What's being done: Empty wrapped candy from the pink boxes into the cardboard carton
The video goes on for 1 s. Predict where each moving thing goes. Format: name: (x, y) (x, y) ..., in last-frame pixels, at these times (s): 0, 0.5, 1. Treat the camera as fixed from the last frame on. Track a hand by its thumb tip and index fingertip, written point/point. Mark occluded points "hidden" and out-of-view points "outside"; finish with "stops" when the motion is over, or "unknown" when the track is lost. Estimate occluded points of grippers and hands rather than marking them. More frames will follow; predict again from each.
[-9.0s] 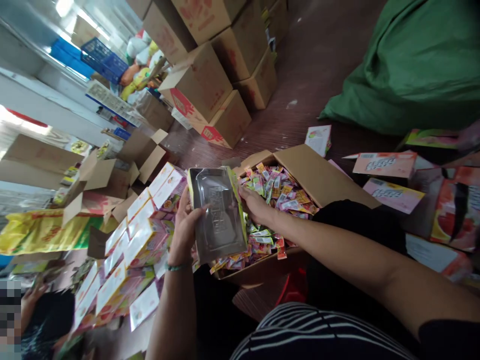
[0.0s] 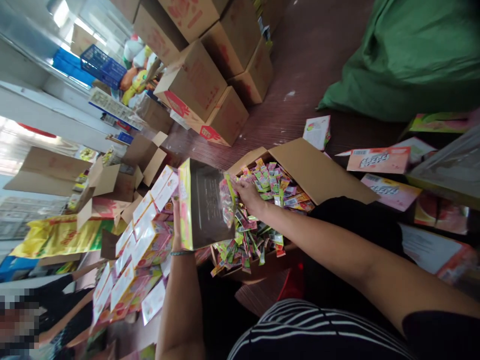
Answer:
green and pink candy box with clear tray: (206, 204) (168, 221) (169, 235)
right hand: (225, 178)/(237, 191) (223, 207)/(232, 187) (224, 217)/(221, 204)

